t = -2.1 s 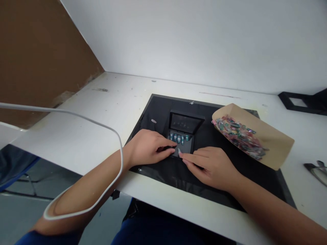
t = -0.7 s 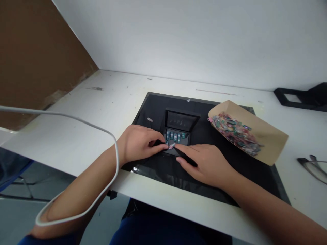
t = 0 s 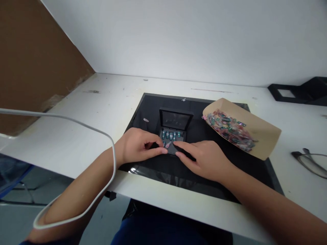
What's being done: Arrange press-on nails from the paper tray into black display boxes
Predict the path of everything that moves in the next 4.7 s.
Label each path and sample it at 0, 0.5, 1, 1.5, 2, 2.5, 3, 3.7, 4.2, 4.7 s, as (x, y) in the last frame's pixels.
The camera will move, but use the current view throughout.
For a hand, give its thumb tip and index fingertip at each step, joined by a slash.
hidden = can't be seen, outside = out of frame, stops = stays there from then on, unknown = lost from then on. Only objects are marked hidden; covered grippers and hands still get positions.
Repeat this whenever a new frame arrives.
left hand: (166, 150)/(162, 148) (166, 151)/(164, 143) (158, 143)/(148, 147) (162, 144)/(151, 148) (163, 140)/(150, 145) (163, 141)/(150, 145) (164, 143)/(150, 146) stops
right hand: (179, 153)/(175, 144) (172, 164)/(171, 143) (274, 112)/(264, 112) (235, 124)/(231, 115) (229, 122)/(224, 120) (236, 123)/(231, 122) (234, 122)/(226, 111) (230, 120)/(225, 114) (230, 120)/(222, 115) (228, 119)/(225, 112)

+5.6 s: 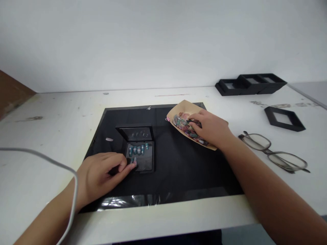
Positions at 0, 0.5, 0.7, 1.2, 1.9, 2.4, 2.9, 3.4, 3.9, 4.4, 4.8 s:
teal press-on nail: hidden hidden hidden hidden hidden hidden (222, 138) (234, 147) (168, 177) (145, 169) (146, 171)
left hand: (132, 164)/(117, 173) (131, 163)/(117, 172) (129, 164)/(116, 172) (129, 163)/(116, 172) (125, 168)/(124, 171) (128, 171)/(125, 171) (123, 167)/(126, 170) (129, 163)/(127, 168) (120, 158)/(115, 167) (122, 157)/(118, 166) (122, 158)/(111, 173)
right hand: (192, 121)/(189, 119) (200, 126)/(193, 127) (207, 126)/(198, 128) (200, 133)/(196, 130) (194, 123)/(195, 124) (194, 126)/(194, 128) (212, 128)/(204, 132) (224, 141)/(211, 140) (170, 173)/(167, 178) (150, 170)/(145, 165) (149, 173)/(142, 164)

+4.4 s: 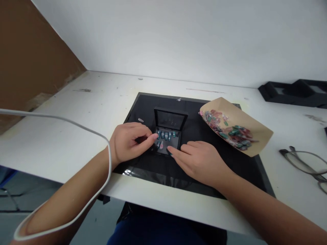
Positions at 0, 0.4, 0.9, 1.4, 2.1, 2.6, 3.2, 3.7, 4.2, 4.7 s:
teal press-on nail: (170, 152) (171, 154) (169, 149) (165, 147) (166, 150) (166, 149) (169, 146) stops
left hand: (156, 135)/(149, 142) (155, 136)/(143, 146) (158, 141)/(144, 148) (157, 143)/(143, 149) (158, 142)/(144, 149) (163, 148)/(144, 149) (159, 142)/(143, 151) (159, 143)/(141, 152) (160, 144)/(140, 151) (155, 142)/(140, 149)
right hand: (177, 155)/(170, 149) (174, 157)/(167, 148) (175, 151)/(170, 145) (172, 157)/(169, 151) (173, 157)/(168, 145) (172, 156)/(165, 147) (174, 156)/(169, 147) (176, 154)/(170, 146) (174, 157)/(166, 148) (224, 119)/(218, 113)

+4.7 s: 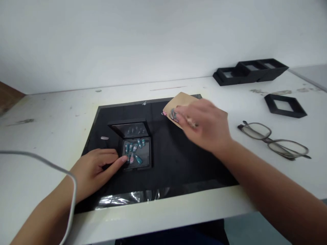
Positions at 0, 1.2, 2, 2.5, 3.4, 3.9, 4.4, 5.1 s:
press-on nail with purple gem: hidden (204, 99) (220, 100) (230, 121) (205, 137) (156, 156) (147, 162) (149, 155)
right hand: (181, 117)/(175, 112) (204, 104)/(205, 101) (219, 104)/(215, 108) (229, 129)/(227, 135) (211, 141)/(213, 143) (154, 164)/(165, 165) (150, 165)/(155, 169) (152, 158)/(155, 153)

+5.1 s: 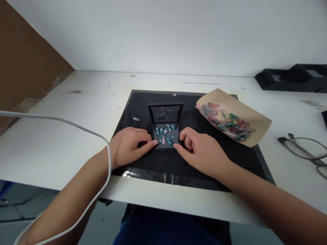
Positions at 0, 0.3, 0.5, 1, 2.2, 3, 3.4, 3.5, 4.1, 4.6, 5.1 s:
left hand: (158, 142)/(144, 149) (158, 142)/(144, 150) (158, 142)/(144, 149) (158, 142)/(144, 149) (158, 144)/(146, 149) (158, 144)/(147, 149) (158, 143)/(147, 149) (159, 143)/(147, 149) (157, 145)/(145, 149) (157, 144)/(156, 138) (158, 143)/(159, 139)
right hand: (177, 145)/(180, 141) (177, 142)/(170, 137) (176, 142)/(175, 142) (178, 139)/(181, 142) (180, 135)/(176, 132) (182, 140)/(182, 139) (175, 146)/(173, 144) (174, 146)/(171, 143) (178, 141)/(177, 139) (175, 149)/(171, 145) (174, 148)/(169, 142)

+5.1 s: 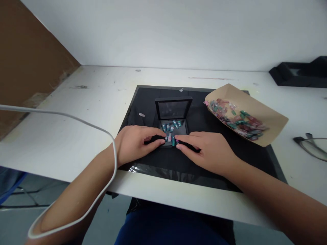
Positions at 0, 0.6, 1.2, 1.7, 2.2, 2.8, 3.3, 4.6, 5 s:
press-on nail with purple gem: (177, 140) (179, 135) stops
left hand: (164, 140)/(165, 135) (164, 140)/(164, 137) (163, 139)/(160, 139) (158, 135)/(157, 136) unknown
right hand: (180, 145)/(175, 138) (181, 139)/(179, 131) (257, 99)/(253, 99) (258, 122)/(251, 124) (241, 120)/(235, 116) (244, 120)/(245, 118) (242, 119)/(233, 118) (268, 109)/(255, 109) (245, 123)/(239, 116)

